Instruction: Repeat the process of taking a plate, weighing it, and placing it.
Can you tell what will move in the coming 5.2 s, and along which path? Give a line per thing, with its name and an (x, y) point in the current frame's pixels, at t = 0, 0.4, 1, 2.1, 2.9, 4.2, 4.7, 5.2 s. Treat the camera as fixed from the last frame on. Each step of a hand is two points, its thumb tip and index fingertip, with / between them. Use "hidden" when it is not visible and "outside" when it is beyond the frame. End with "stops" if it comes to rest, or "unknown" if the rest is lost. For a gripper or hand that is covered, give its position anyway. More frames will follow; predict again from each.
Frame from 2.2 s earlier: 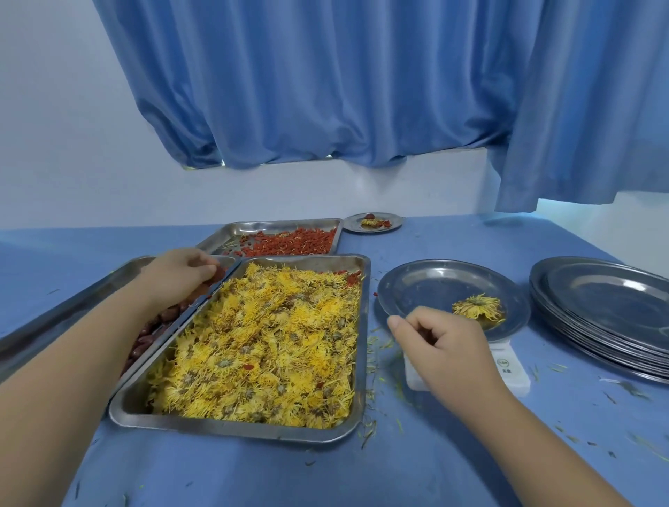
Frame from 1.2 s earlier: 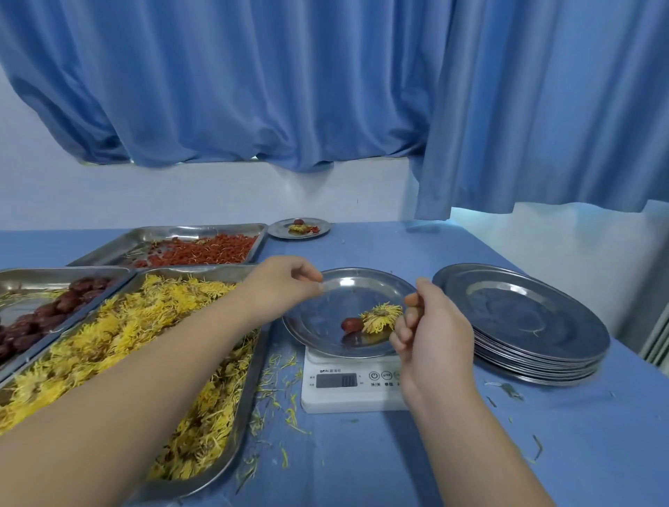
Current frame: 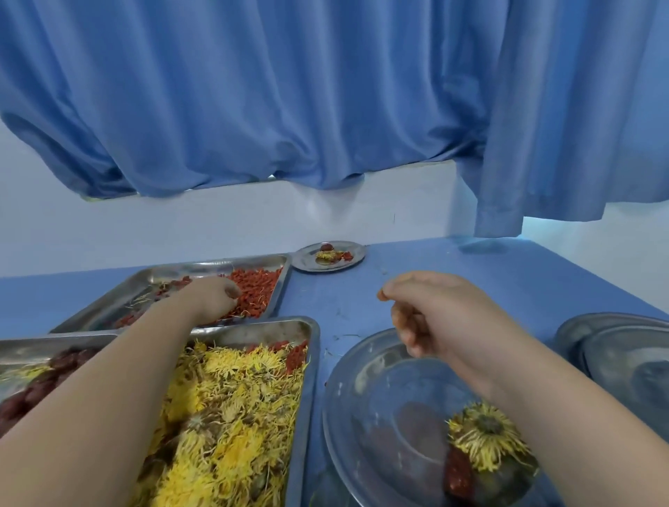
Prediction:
pinch of goji berries: hidden hidden hidden (253, 309) (234, 287) (402, 394) stops
left hand: (233, 299)/(241, 294) (237, 306)/(244, 313) (232, 310)/(240, 315) (248, 311)/(253, 317) (235, 292)/(239, 290) (402, 350)/(404, 368) (382, 358)/(398, 357) (313, 387)/(340, 374)
right hand: (382, 289)/(377, 299) (380, 295)/(374, 308) (394, 292)/(388, 305) (400, 292)/(393, 304) (409, 261)/(406, 277) (574, 326)/(570, 361) (566, 433)/(571, 464) (555, 460)/(573, 468)

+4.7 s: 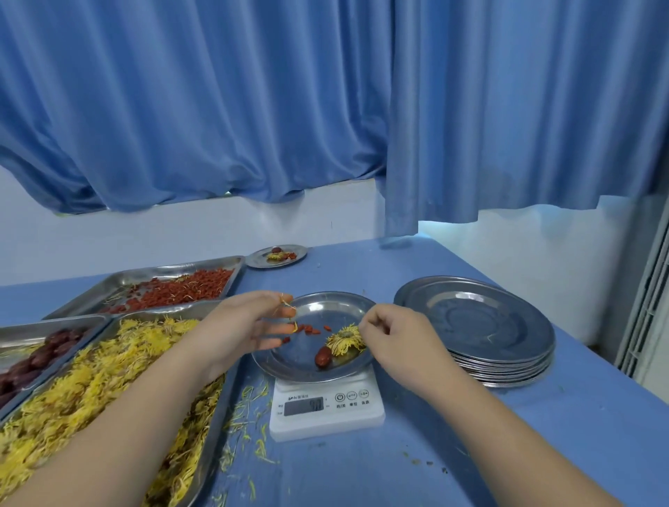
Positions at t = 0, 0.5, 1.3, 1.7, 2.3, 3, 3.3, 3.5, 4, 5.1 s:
round steel plate: (319, 337) (319, 337) (321, 278) (286, 267) (285, 280) (271, 282) stops
round steel plate: (479, 319) (479, 319) (479, 319) (479, 319) (479, 319) (479, 319) (479, 319) (479, 319) (479, 319) (350, 321)
dried red date: (323, 356) (323, 356) (298, 291) (269, 277) (261, 280) stops
pinch of goji berries: (308, 330) (308, 330) (301, 278) (272, 269) (278, 281) (265, 282) stops
left hand: (280, 296)/(292, 298) (237, 309)/(253, 303) (198, 304)/(203, 303) (179, 304)/(196, 298) (168, 303)/(186, 296) (173, 299)/(192, 293) (191, 294)/(207, 292) (208, 297)/(223, 294) (246, 319)/(260, 320) (241, 321)/(253, 321)
right hand: (365, 321)/(369, 337) (372, 343)/(380, 346) (368, 282)/(373, 281) (316, 276)/(310, 272) (302, 283)/(301, 278) (272, 292)/(273, 292) (273, 278)/(277, 284) (290, 278)/(289, 283) (419, 343)/(422, 343) (379, 334)/(382, 345)

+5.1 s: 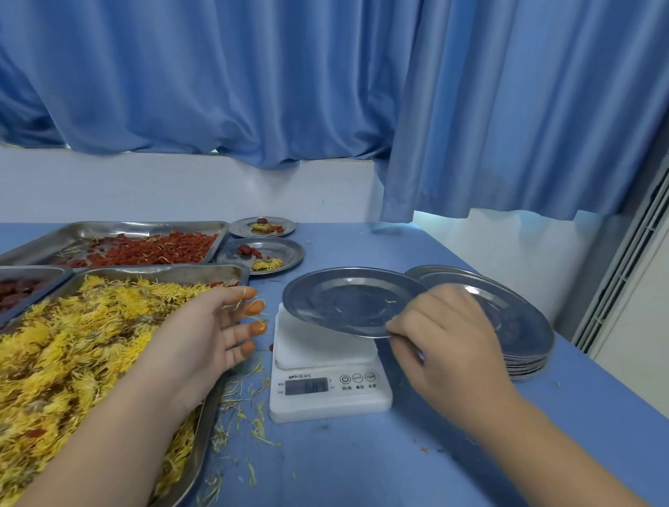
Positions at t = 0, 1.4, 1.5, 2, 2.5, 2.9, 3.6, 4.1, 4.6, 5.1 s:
round steel plate: (358, 301) (326, 315) stops
left hand: (245, 289)/(257, 291) (243, 291)/(252, 292) (243, 291)/(253, 292) (243, 290)/(254, 291) (248, 291)/(259, 292) (246, 292)/(257, 293) (249, 292)/(260, 294) (249, 284)/(262, 288) (133, 272)/(134, 276) (133, 296)/(120, 297)
right hand: (403, 316)/(403, 329) (370, 355)/(368, 345) (373, 354)/(372, 351) (366, 394)/(374, 384) (350, 402)/(376, 382) (377, 355)/(391, 379) (373, 323)/(373, 332) (347, 315)/(342, 325) (329, 332)/(333, 348) (326, 333)/(333, 348)

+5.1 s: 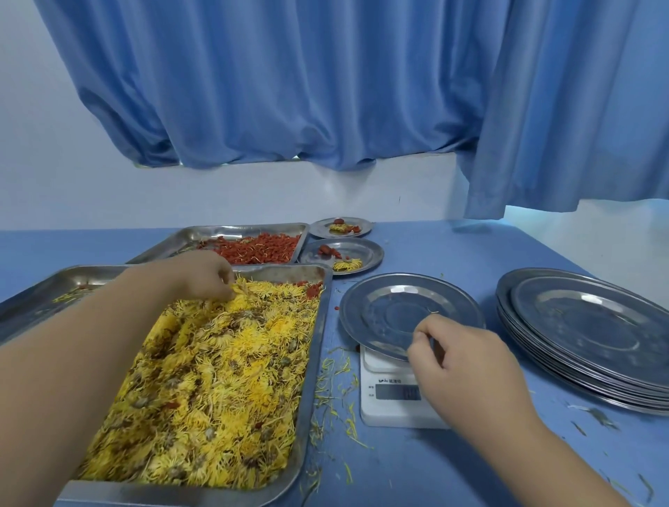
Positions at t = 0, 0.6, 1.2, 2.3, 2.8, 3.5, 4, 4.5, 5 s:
dried red date: hidden hidden hidden hidden hidden hidden (116, 304) (310, 296) (375, 307)
yellow chrysanthemum flower: (236, 287) (257, 266) (375, 286) (390, 323) stops
left hand: (236, 293)/(226, 294) (251, 254)/(248, 262) (374, 273)/(374, 276) (289, 289)/(305, 285) (98, 258)/(115, 257) (92, 327)/(125, 319) (113, 311)/(119, 301) (313, 302)/(316, 291) (391, 313)/(371, 298)
right hand: (420, 340)/(427, 356) (432, 336)/(435, 352) (472, 311)/(471, 334) (363, 370)/(355, 370) (283, 369)/(277, 362) (282, 372)/(280, 387) (294, 364)/(287, 376) (430, 297)/(414, 297) (454, 292)/(441, 289)

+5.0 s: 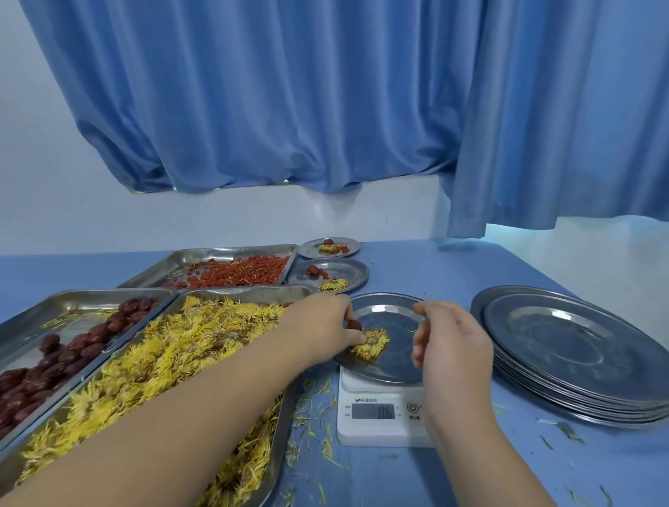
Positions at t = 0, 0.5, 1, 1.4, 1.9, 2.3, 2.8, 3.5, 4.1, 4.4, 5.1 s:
pinch of goji berries: hidden hidden hidden hidden hidden hidden hidden (266, 270) (287, 255) (355, 277) (375, 312)
left hand: (369, 332)/(351, 318) (279, 279)/(275, 289) (230, 254)/(224, 263) (270, 278)/(263, 286) (268, 285)/(273, 289) (263, 285)/(273, 287) (264, 279)/(264, 285) (258, 266)/(265, 269) (283, 260)/(287, 255) (349, 282)/(358, 277) (374, 296)/(379, 292)
right hand: (423, 312)/(409, 309) (397, 272)/(389, 272) (359, 249)/(353, 251) (361, 249)/(356, 251) (366, 248)/(360, 251) (363, 251)/(356, 253) (364, 252)/(357, 254) (359, 247)/(353, 249) (370, 229)/(365, 231) (412, 199)/(405, 201) (427, 211)/(420, 227)

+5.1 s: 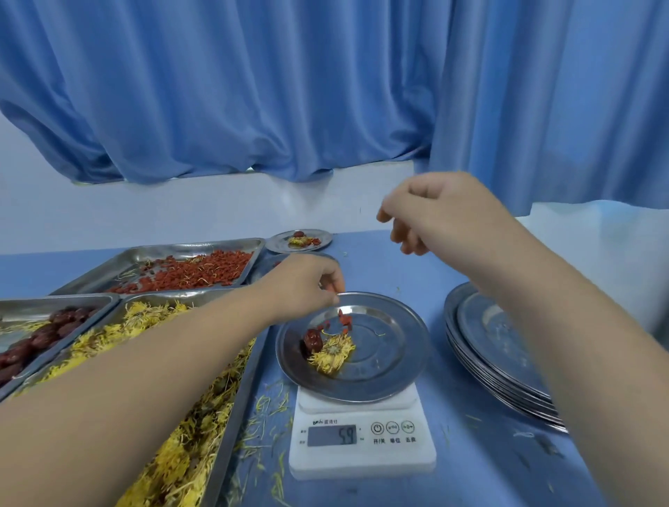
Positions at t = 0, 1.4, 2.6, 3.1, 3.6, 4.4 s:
round steel plate: (352, 346) (352, 346) (353, 258) (358, 251) (361, 247) (357, 244)
dried red date: (313, 340) (313, 340) (318, 254) (331, 249) (339, 245) (340, 241)
yellow chrysanthemum flower: (331, 353) (331, 353) (333, 263) (342, 256) (347, 251) (346, 247)
pinch of goji berries: (339, 317) (336, 323) (332, 246) (346, 244) (354, 244) (352, 240)
left hand: (339, 298)/(343, 293) (262, 272)/(280, 286) (209, 210)/(238, 214) (211, 224)/(229, 225) (188, 226)/(213, 222) (193, 227)/(218, 227)
right hand: (388, 202)/(381, 221) (423, 364)/(433, 356) (405, 277)/(402, 269) unknown

